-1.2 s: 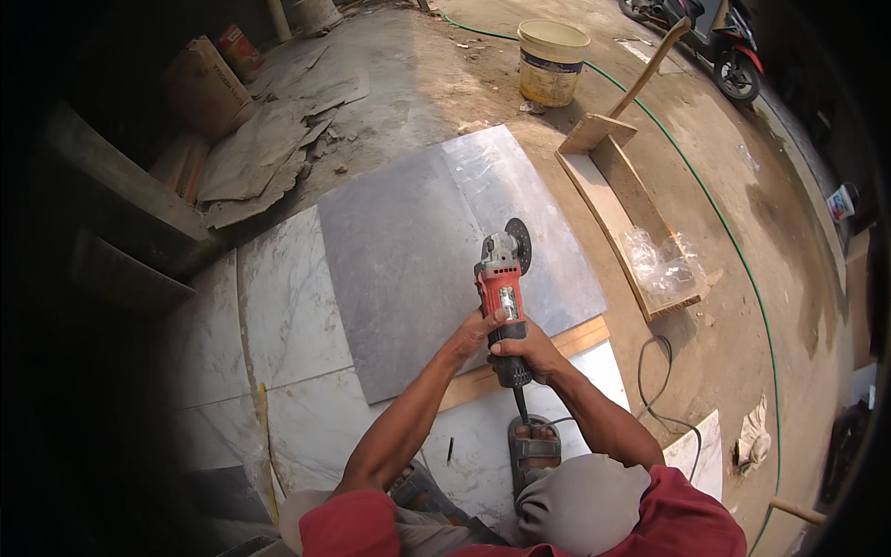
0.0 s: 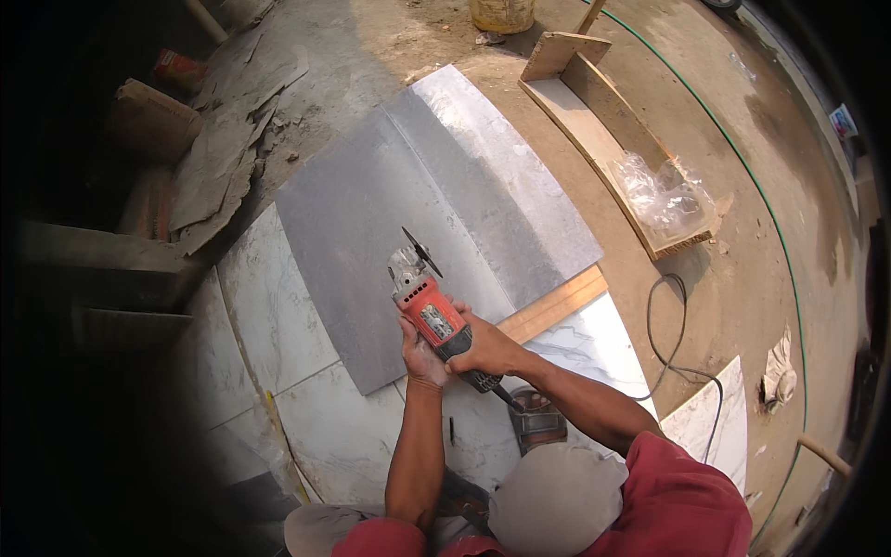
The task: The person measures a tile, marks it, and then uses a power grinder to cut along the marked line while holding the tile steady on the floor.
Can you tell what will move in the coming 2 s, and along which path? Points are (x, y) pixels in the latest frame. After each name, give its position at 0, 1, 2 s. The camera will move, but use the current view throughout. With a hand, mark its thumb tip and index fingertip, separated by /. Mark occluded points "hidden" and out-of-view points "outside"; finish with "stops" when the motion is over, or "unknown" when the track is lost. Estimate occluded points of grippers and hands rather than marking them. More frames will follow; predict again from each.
red and black angle grinder: (433, 315) (428, 309) (437, 280)
left hand: (397, 318)/(442, 297) (388, 317)/(436, 291) (393, 282)/(443, 263)
right hand: (451, 366)/(449, 324) (443, 368)/(437, 321) (447, 338)/(439, 296)

